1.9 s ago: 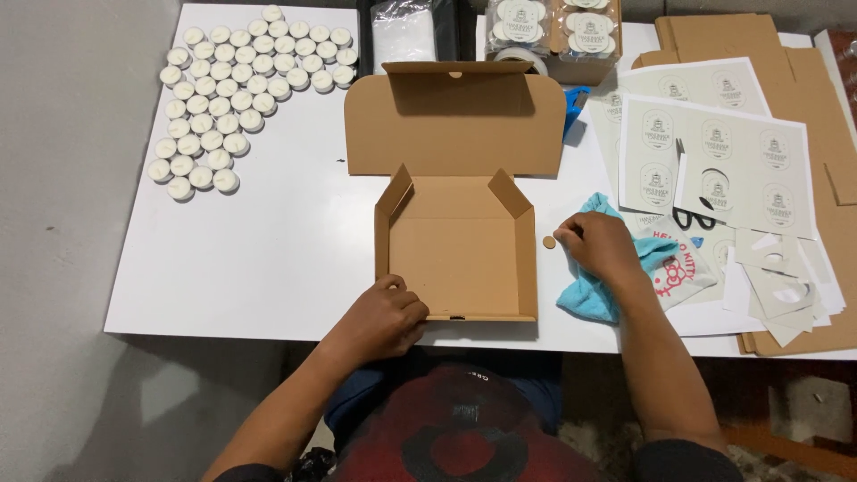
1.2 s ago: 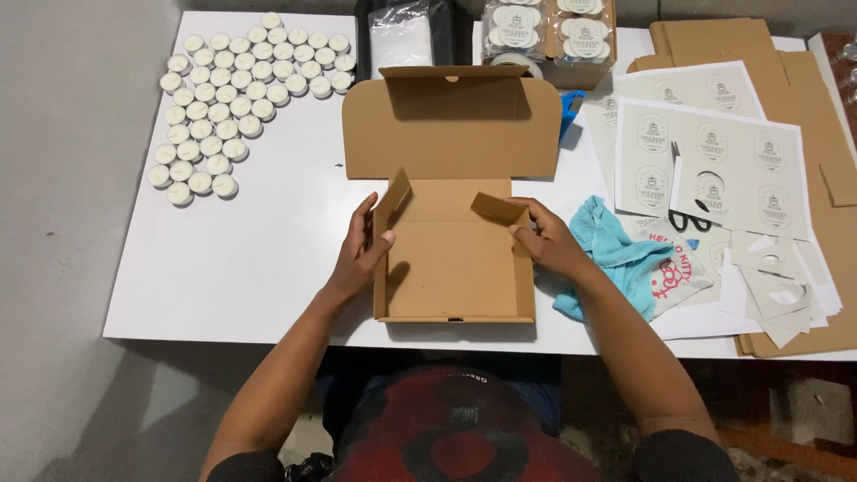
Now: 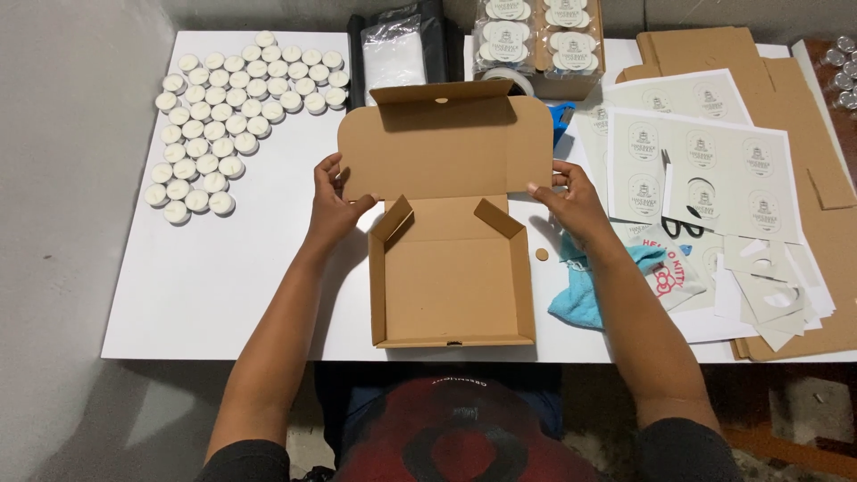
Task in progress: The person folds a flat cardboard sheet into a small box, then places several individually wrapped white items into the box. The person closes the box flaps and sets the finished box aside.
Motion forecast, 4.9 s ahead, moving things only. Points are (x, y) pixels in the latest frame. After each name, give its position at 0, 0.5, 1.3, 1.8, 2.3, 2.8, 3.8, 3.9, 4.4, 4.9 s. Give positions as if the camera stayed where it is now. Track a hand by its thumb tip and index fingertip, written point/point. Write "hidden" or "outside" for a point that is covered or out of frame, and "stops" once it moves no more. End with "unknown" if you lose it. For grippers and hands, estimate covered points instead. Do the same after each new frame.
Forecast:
brown cardboard mailer box: (449, 221) (449, 235) (456, 252) (462, 271) (462, 291) (473, 311) (464, 301) (464, 302) (473, 314) (473, 286)
left hand: (377, 199)/(342, 159) (405, 236)/(364, 169) (417, 254)/(376, 196) (402, 264)/(390, 243) (383, 285)/(388, 279) (382, 318)/(406, 264) (389, 315)/(400, 302) (395, 308)/(406, 293) (420, 339)/(390, 259) (395, 363)/(382, 224)
right hand: (529, 189)/(548, 167) (515, 237)/(543, 183) (515, 257)/(535, 197) (521, 255)/(530, 219) (527, 312)/(515, 284) (550, 327)/(531, 294) (535, 307)/(514, 272) (533, 312)/(511, 277) (552, 326)/(529, 270) (600, 321)/(549, 245)

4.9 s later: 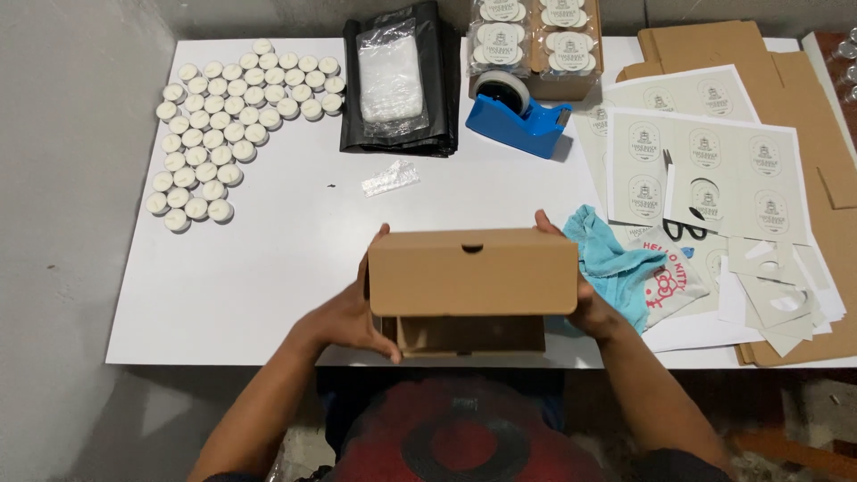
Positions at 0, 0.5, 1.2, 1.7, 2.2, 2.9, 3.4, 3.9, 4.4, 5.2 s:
brown cardboard mailer box: (471, 291) (478, 210) (478, 203) (479, 206) (476, 207) (472, 207) (475, 207) (479, 207) (487, 197) (444, 199)
left hand: (394, 368)/(379, 229) (367, 208)/(397, 150) (390, 195)/(402, 139) (395, 230)/(410, 174) (393, 261)/(415, 191) (395, 257)/(417, 199) (406, 272)/(418, 194) (421, 244)/(413, 188) (435, 212)/(415, 152) (384, 189)/(364, 136)
right hand: (599, 328)/(549, 248) (578, 194)/(552, 142) (573, 191)/(568, 138) (564, 220)/(556, 167) (553, 240)/(544, 192) (548, 245)/(539, 198) (555, 233)/(550, 205) (537, 226)/(544, 199) (553, 184)/(549, 162) (565, 75)/(515, 84)

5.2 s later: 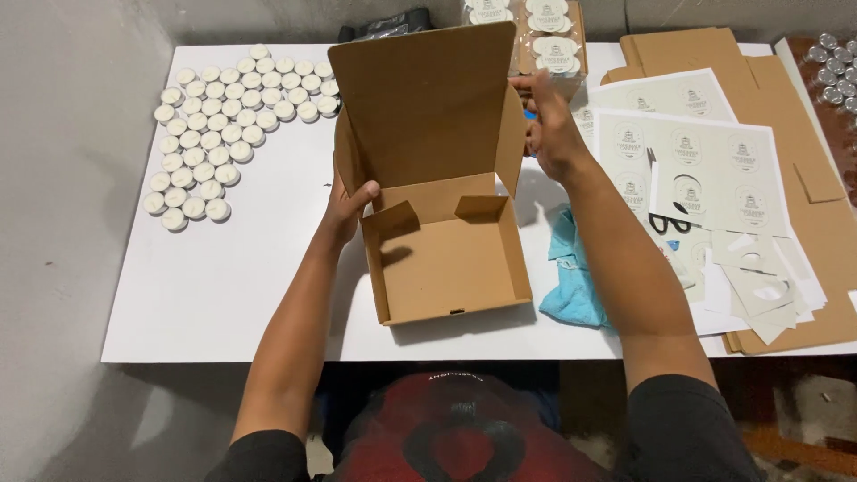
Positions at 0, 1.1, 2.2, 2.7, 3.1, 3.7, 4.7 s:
brown cardboard mailer box: (435, 194) (420, 209) (419, 208) (418, 198) (418, 196) (419, 201) (413, 202)
left hand: (377, 184)/(357, 134) (338, 229)/(396, 231) (389, 233)/(389, 236) (387, 215)/(389, 220) (382, 217)/(386, 229) (371, 235)/(371, 225) (370, 250)/(363, 226)
right hand: (547, 72)/(501, 84) (476, 192)/(463, 201) (476, 206)/(468, 202) (467, 203)/(461, 193) (464, 200)/(462, 189) (564, 100)/(562, 104) (569, 59)/(582, 62)

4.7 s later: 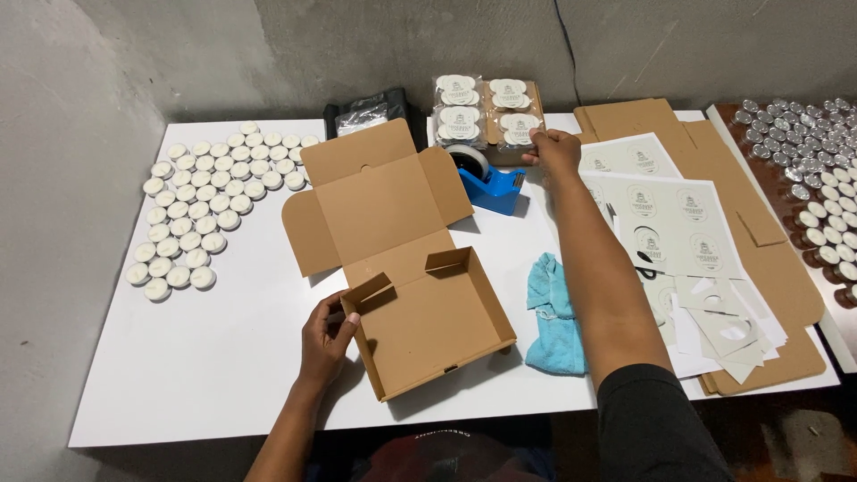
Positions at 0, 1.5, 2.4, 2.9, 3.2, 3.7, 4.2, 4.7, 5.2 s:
brown cardboard mailer box: (396, 265) (399, 260) (402, 260) (400, 259) (398, 254) (390, 239) stops
wrapped pack of white tealights: (520, 129) (445, 239) (377, 325) (376, 328) (367, 331) (362, 312) (362, 296) stops
left hand: (357, 314)/(349, 290) (350, 307)/(350, 290) (349, 305)/(349, 290) (349, 305)/(349, 291) (349, 300)/(346, 282) (335, 282)/(334, 266) (329, 271)/(331, 258) (329, 274)/(336, 263) (326, 277)/(333, 268)
right hand: (532, 131)/(543, 133) (483, 225)/(484, 220) (411, 319)/(411, 308) (412, 321)/(416, 301) (404, 322)/(410, 300) (394, 301)/(400, 291) (432, 195)/(436, 198) (484, 118)/(488, 120) (462, 126)/(496, 109)

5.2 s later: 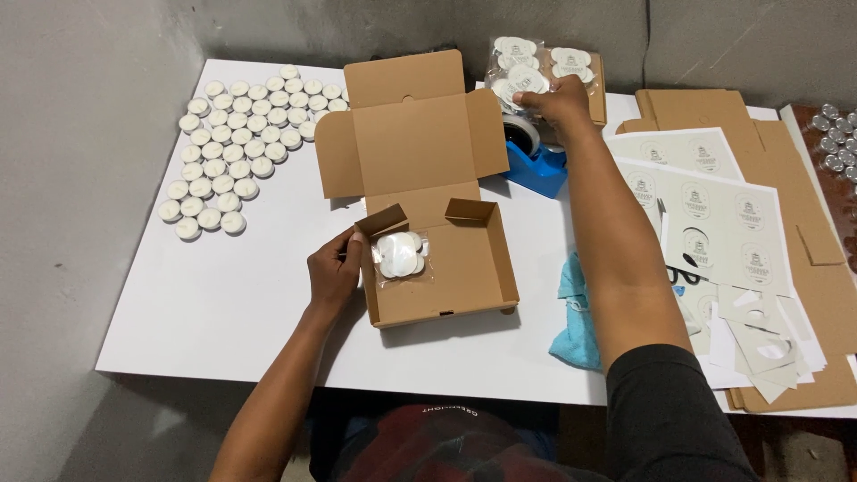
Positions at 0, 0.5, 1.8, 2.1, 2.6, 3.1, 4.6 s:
brown cardboard mailer box: (422, 202) (422, 205) (456, 189) (456, 187) (456, 191) (456, 193) (461, 202)
wrapped pack of white tealights: (400, 254) (400, 254) (400, 254) (400, 254) (400, 254) (400, 254) (423, 250)
wrapped pack of white tealights: (525, 84) (544, 80) (513, 198) (466, 231) (428, 275) (420, 284) (417, 294)
left hand: (356, 238)/(363, 230) (330, 173)/(339, 175) (367, 143)/(370, 139) (358, 168)/(352, 155) (375, 248)/(375, 229) (386, 256)/(381, 235) (400, 214)/(404, 195)
right hand: (515, 96)/(553, 82) (544, 84)/(559, 74) (528, 192)/(537, 191) (478, 229)/(483, 217) (441, 271)/(445, 256) (431, 300)/(434, 273) (432, 260)/(429, 223)

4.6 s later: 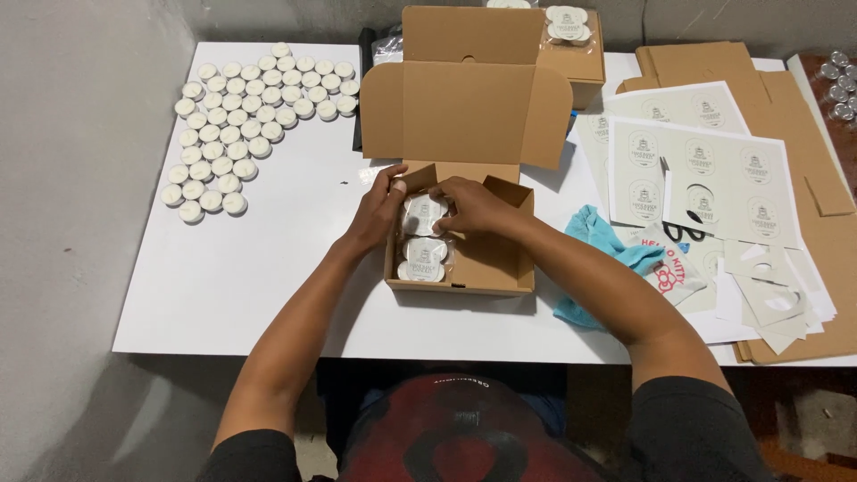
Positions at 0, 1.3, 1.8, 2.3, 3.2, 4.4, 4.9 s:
wrapped pack of white tealights: (568, 24) (568, 24) (568, 24) (568, 24) (591, 28) (480, 184) (481, 232)
left hand: (401, 182)/(404, 164) (384, 190)/(404, 183) (375, 184)/(403, 180) (375, 182)/(402, 179) (380, 182)/(404, 176) (458, 177)/(454, 173) (459, 224)/(463, 207)
right hand: (436, 230)/(431, 194) (587, 54)/(584, 55) (588, 43)/(589, 54) (585, 47)/(586, 57) (615, 45)/(621, 47) (516, 184)/(529, 172) (494, 226)/(490, 213)

